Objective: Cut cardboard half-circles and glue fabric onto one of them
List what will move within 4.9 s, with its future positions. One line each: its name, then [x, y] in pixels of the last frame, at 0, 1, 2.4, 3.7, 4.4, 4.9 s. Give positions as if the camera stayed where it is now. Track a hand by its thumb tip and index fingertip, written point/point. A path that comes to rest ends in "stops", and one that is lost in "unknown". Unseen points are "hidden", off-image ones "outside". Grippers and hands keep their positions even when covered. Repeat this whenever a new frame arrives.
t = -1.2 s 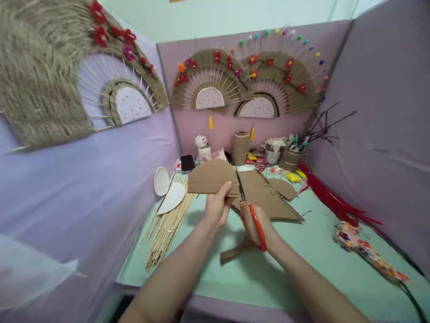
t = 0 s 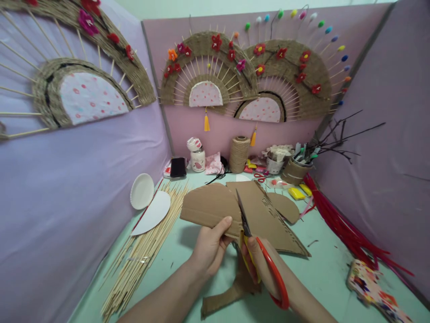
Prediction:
red and yellow scissors: [251, 244] [254, 242] [259, 242] stops
cardboard half-circle: [212, 207] [214, 209] [215, 209] [220, 211] [222, 216] [223, 216]
right hand: [246, 236]/[245, 259] [253, 239]/[246, 257] [250, 236]/[261, 260] [249, 235]/[266, 255] [254, 239]/[254, 261] [249, 236]/[261, 259]

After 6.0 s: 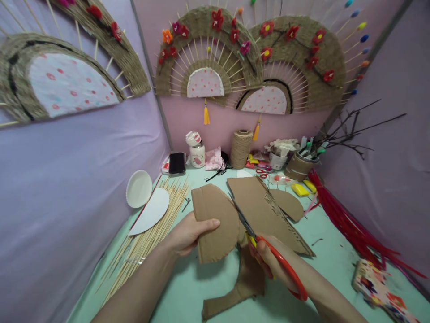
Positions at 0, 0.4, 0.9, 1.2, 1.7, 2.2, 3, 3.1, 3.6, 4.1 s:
red and yellow scissors: [255, 239] [258, 240] [260, 241] [262, 243] [265, 244] [259, 249] [260, 253] [261, 253] [262, 252] [270, 271]
cardboard half-circle: [216, 223] [221, 224] [222, 226] [222, 227] [221, 227] [220, 239] [222, 241] [222, 241] [221, 242] [225, 258]
left hand: [220, 223]/[222, 212] [226, 223]/[227, 215] [227, 225]/[227, 215] [228, 227]/[228, 217] [226, 229]/[227, 219] [224, 221]/[225, 217] [226, 223]/[229, 217] [226, 224]/[229, 217] [224, 225]/[227, 218] [231, 230]/[235, 225]
right hand: [255, 241]/[257, 261] [255, 245]/[260, 261] [253, 249]/[259, 260] [254, 249]/[265, 262] [253, 248]/[270, 261] [257, 255]/[258, 272] [253, 263]/[257, 272] [253, 259]/[259, 273] [250, 254]/[259, 273] [257, 277]/[267, 291]

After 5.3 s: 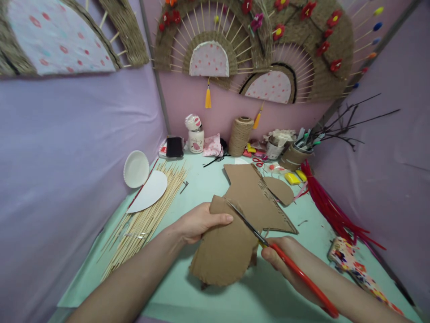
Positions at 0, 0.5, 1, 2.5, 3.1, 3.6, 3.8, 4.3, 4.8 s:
red and yellow scissors: [269, 245] [265, 244] [263, 246] [264, 245] [269, 248] [262, 243] [265, 237] [251, 211] [266, 195]
cardboard half-circle: [225, 245] [224, 244] [223, 248] [224, 253] [222, 253] [223, 256] [221, 250] [217, 236] [236, 179]
left hand: [234, 219]/[238, 217] [235, 216]/[237, 217] [238, 222]/[239, 223] [240, 223]/[238, 231] [239, 223]/[237, 232] [241, 222]/[239, 233] [237, 218]/[236, 229] [230, 209]/[231, 218] [220, 194]/[219, 198]
right hand: [257, 250]/[269, 271] [256, 250]/[264, 266] [255, 255]/[261, 268] [258, 246]/[272, 272] [258, 249]/[280, 272] [254, 248]/[264, 268] [255, 238]/[269, 259] [236, 223]/[243, 221] [248, 190]/[255, 194]

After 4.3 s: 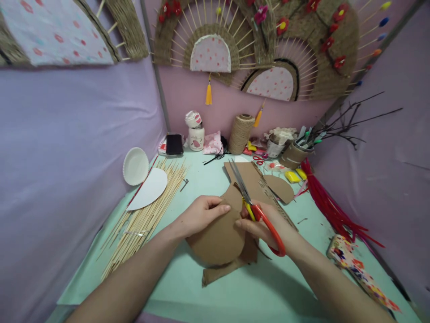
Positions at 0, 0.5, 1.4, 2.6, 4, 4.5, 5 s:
red and yellow scissors: [253, 209] [267, 193] [259, 202] [240, 217] [244, 219] [238, 218] [239, 219]
cardboard half-circle: [218, 233] [237, 177] [218, 185] [201, 174] [201, 175] [209, 182] [210, 183]
left hand: [232, 206]/[232, 216] [221, 192]/[220, 195] [230, 197]/[226, 188] [217, 188]/[213, 174] [215, 186]/[209, 174] [220, 191]/[213, 178] [221, 190]/[215, 179]
right hand: [237, 221]/[244, 219] [249, 188]/[256, 192] [240, 197]/[245, 203] [234, 221]/[233, 230] [231, 218]/[246, 231] [232, 220]/[236, 236] [231, 219]/[238, 241]

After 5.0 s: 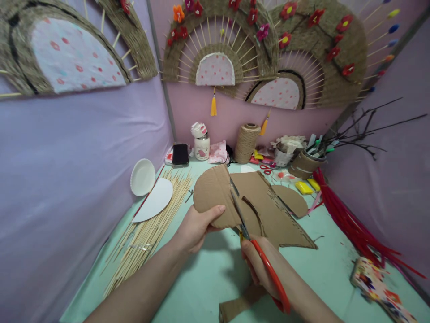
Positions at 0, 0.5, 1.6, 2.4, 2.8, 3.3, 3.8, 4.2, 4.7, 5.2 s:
red and yellow scissors: [247, 237] [245, 237] [249, 238] [250, 239] [244, 246] [247, 243] [245, 242] [254, 245] [249, 237] [280, 215]
cardboard half-circle: [216, 196] [214, 195] [217, 206] [216, 205] [212, 215] [216, 221] [213, 219] [194, 200] [207, 288] [238, 198]
left hand: [227, 205]/[221, 192] [224, 204]/[220, 192] [220, 201]/[218, 196] [219, 200]/[218, 197] [213, 199]/[212, 197] [219, 202]/[216, 203] [216, 199]/[215, 200] [191, 184]/[193, 183] [228, 273]/[225, 265] [191, 182]/[191, 181]
right hand: [238, 237]/[246, 262] [234, 233]/[245, 258] [242, 233]/[240, 261] [237, 235]/[252, 258] [229, 246]/[243, 262] [230, 242]/[245, 269] [226, 242]/[242, 262] [242, 251]/[265, 263] [235, 251]/[246, 259] [259, 212]/[264, 219]

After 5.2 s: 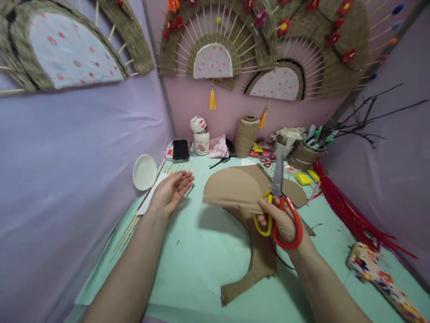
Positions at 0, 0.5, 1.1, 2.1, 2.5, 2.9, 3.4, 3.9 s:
red and yellow scissors: [277, 203] [263, 210] [250, 217] [238, 224] stops
cardboard half-circle: [237, 188] [232, 183] [205, 161] [226, 172] stops
left hand: [190, 174]/[191, 174] [237, 203]/[235, 207] [213, 182]/[205, 184] [225, 194]/[219, 195] stops
right hand: [257, 201]/[262, 207] [245, 203]/[247, 207] [240, 214]/[240, 225] [231, 227]/[234, 239] [229, 225]/[238, 243] [233, 220]/[238, 244] [231, 220]/[237, 243] [229, 221]/[239, 242]

